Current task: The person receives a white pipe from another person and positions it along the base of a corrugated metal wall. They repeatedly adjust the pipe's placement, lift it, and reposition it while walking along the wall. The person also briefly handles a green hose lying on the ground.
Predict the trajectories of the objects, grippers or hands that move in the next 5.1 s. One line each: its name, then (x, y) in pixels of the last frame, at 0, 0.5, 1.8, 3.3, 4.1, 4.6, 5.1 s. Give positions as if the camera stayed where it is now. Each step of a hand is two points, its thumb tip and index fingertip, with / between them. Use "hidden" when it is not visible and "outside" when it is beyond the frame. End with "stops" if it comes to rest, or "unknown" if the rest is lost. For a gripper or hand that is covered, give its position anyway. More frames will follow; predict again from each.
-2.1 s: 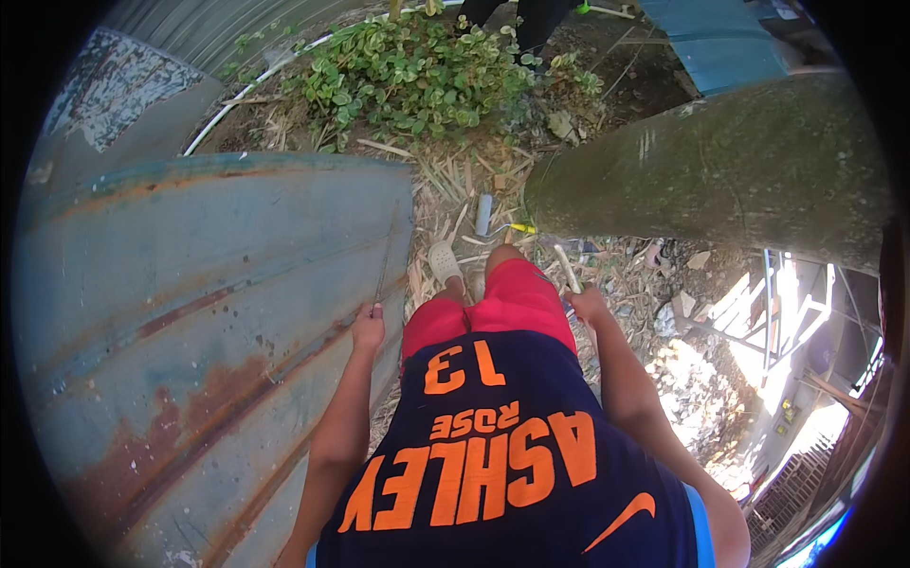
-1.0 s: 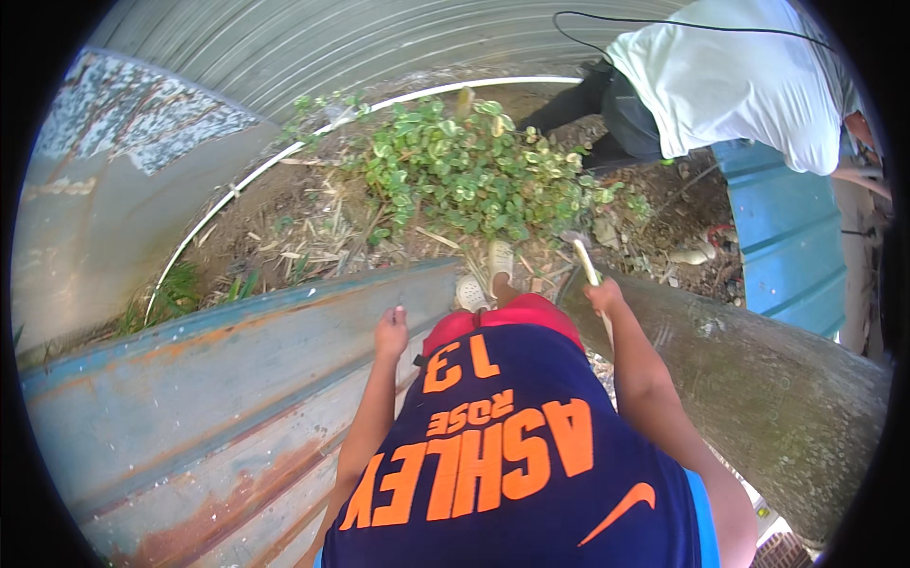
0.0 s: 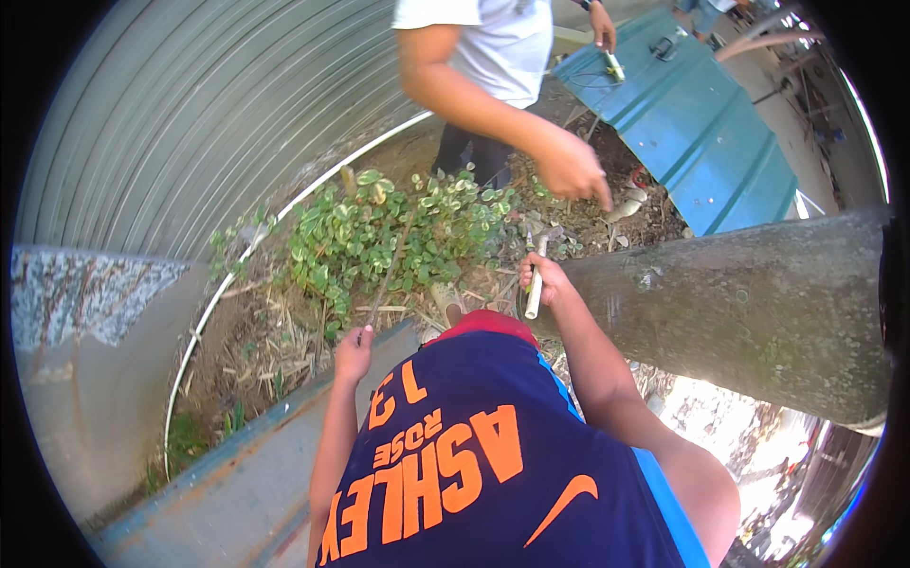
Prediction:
hammer with white handle: (537, 277) (537, 258) hidden hidden (641, 92) hidden hidden
thin rusty metal rod: (388, 277) (432, 222) (669, 82) hidden hidden hidden hidden
green and black pliers: (523, 288) (536, 241) (620, 17) (620, 17) (620, 17) hidden hidden
left hand: (368, 327)/(366, 336) (388, 287)/(382, 295) (500, 220)/(503, 228) (382, 296)/(379, 316) (421, 287)/(409, 279) (434, 322)/(424, 321) (501, 357)/(488, 343)
right hand: (524, 252)/(527, 262) (524, 235)/(520, 238) (490, 266)/(479, 253) (703, 133)/(689, 137) (516, 306)/(527, 301) (537, 463)/(533, 469) (502, 501)/(497, 503)

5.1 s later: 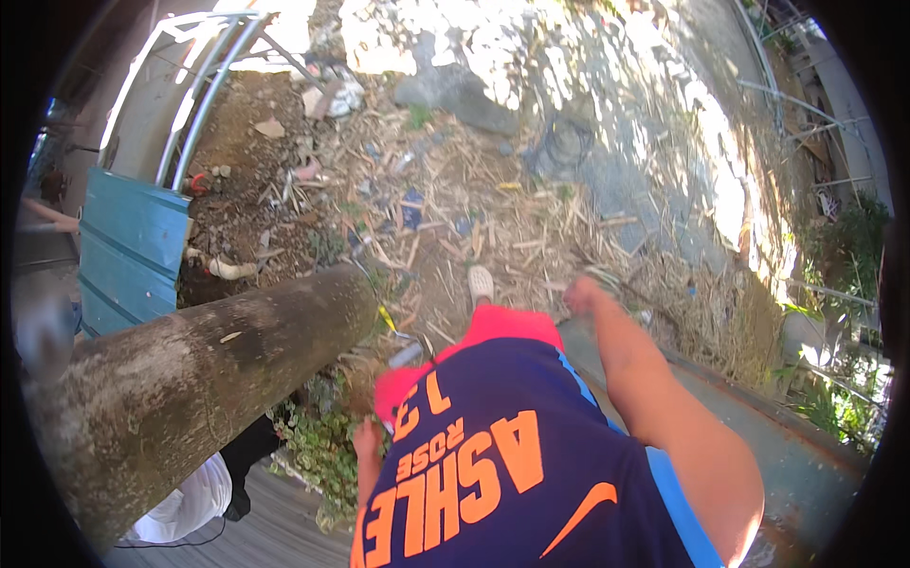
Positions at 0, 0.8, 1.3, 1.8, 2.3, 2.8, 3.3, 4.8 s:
long dark gray cable: (563, 145) (563, 145) (562, 148) (579, 135) (581, 150) (543, 149) (470, 270) (284, 426)
left hand: (375, 417)/(372, 426) (512, 193)/(506, 199) (520, 183)/(509, 179) (541, 180)/(538, 182) (553, 215)/(552, 213) (465, 325)/(466, 321) (423, 478)/(423, 477) (285, 455)/(281, 452)
right hand: (565, 297)/(570, 300) (598, 251)/(598, 263) (587, 249)/(590, 259) (590, 242)/(593, 252) (576, 153)/(564, 151) (569, 102)/(540, 117) (470, 211)/(452, 227) (472, 238)/(480, 235)

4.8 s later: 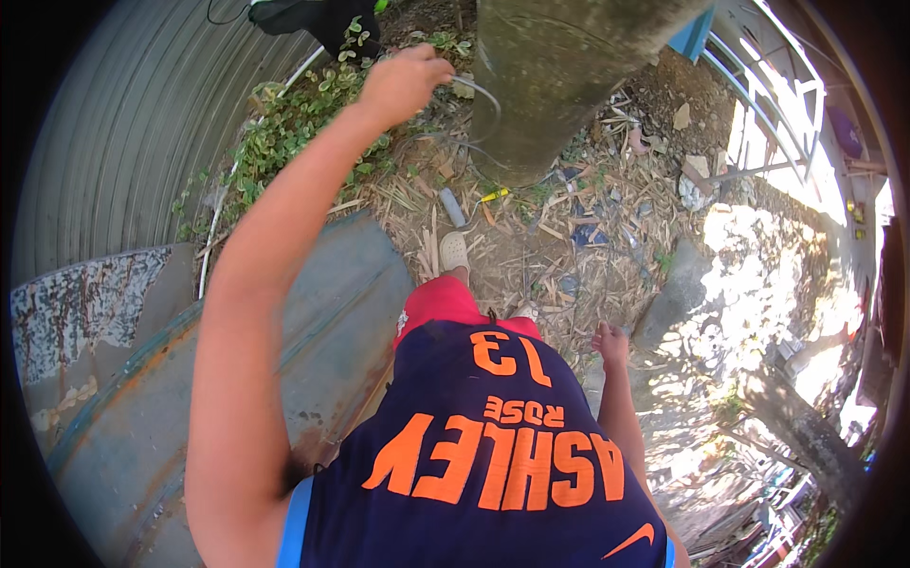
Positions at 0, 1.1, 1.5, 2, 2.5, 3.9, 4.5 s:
left hand: (439, 82)/(442, 76) (360, 279)/(358, 275) (301, 231)/(305, 220) (151, 249)/(146, 248) (72, 308)/(75, 316) (51, 256)/(41, 257) (194, 271)/(195, 270)
right hand: (600, 318)/(597, 323) outside outside (162, 31)/(163, 25) (84, 101)/(112, 76) (116, 111)/(132, 105) (220, 199)/(226, 198)

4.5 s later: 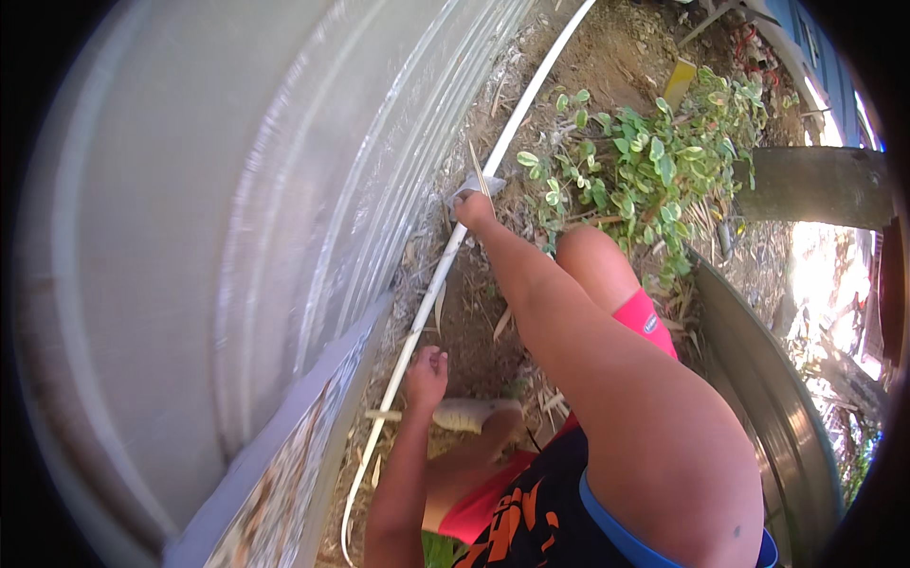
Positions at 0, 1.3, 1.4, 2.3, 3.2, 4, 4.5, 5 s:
long white pipe: (441, 270) (475, 221) (473, 224) (471, 242) (461, 231) (389, 363) (371, 402) (403, 416)
left hand: (444, 352)/(437, 347) (462, 262)/(448, 257) (461, 264)/(447, 259) (459, 285)/(446, 263) (454, 271)/(441, 268) (479, 289)/(469, 277) (414, 381)/(397, 372) (429, 407)/(422, 403)
right hand: (459, 197)/(464, 196) (496, 153)/(515, 154) (494, 155)/(517, 154) (488, 177)/(514, 160) (466, 189)/(473, 178) (481, 242)/(469, 227) (476, 238)/(463, 222) (497, 240)/(489, 222)

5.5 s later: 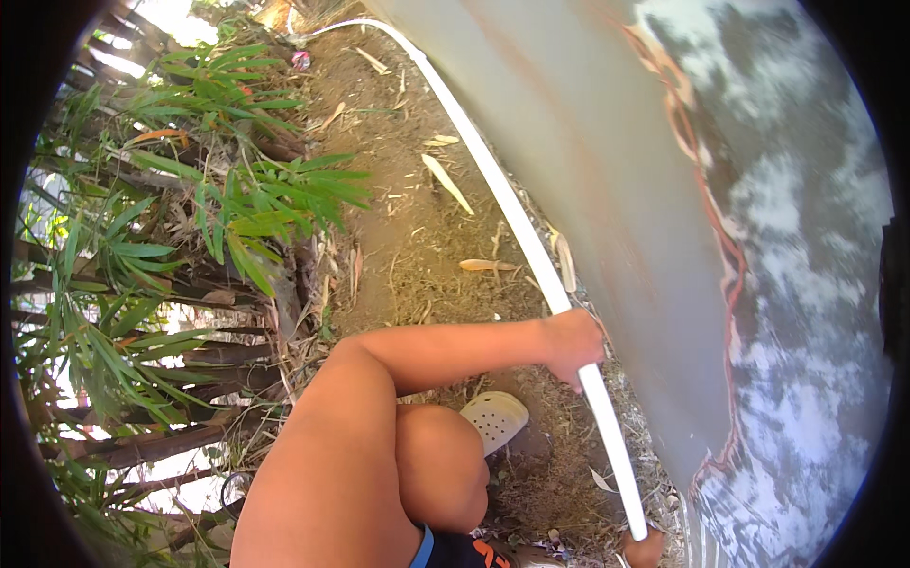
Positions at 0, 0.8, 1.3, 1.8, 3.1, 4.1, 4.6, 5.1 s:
long white pipe: (555, 291) (564, 338) (559, 350) (561, 367) (577, 407) (615, 505) (623, 511) (621, 519)
left hand: (574, 388)/(573, 361) (545, 332)/(545, 319) (535, 344)/(535, 334) (533, 352)/(534, 340) (546, 325)/(554, 322) (530, 325)/(542, 315) (555, 385)/(592, 365) (582, 477)/(620, 469)
right hand: (624, 536)/(640, 533) (656, 529)/(663, 532) (628, 532)/(638, 526) (621, 537)/(628, 534) (605, 496)/(617, 491) (600, 500)/(606, 497) (608, 504)/(615, 500) (604, 508)/(612, 502)

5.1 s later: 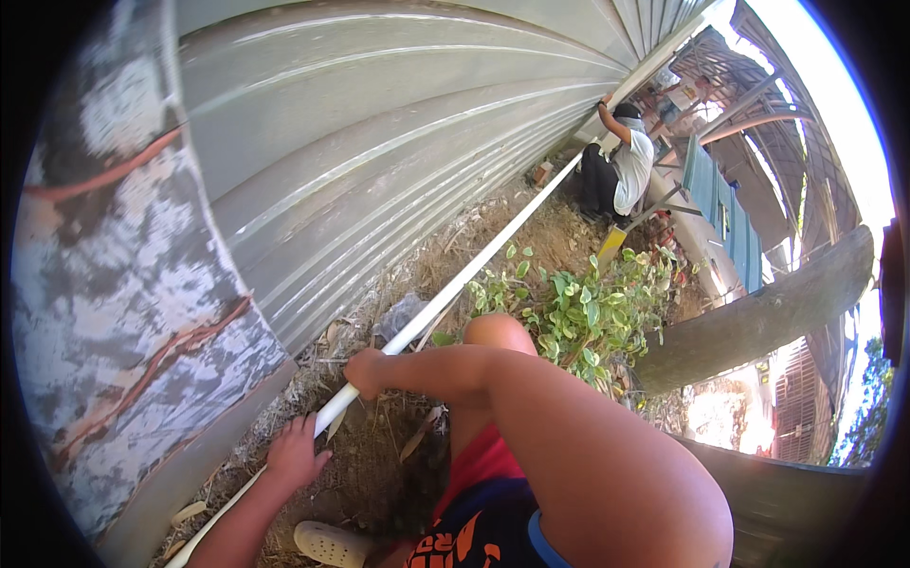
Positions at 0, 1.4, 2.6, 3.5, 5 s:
long white pipe: (398, 341) (424, 306) outside stops
left hand: (328, 453)/(310, 416) (357, 405)/(338, 395) (370, 438)/(364, 434) unknown
right hand: (371, 392)/(366, 382) (384, 352)/(377, 347) (297, 487)/(294, 478) unknown

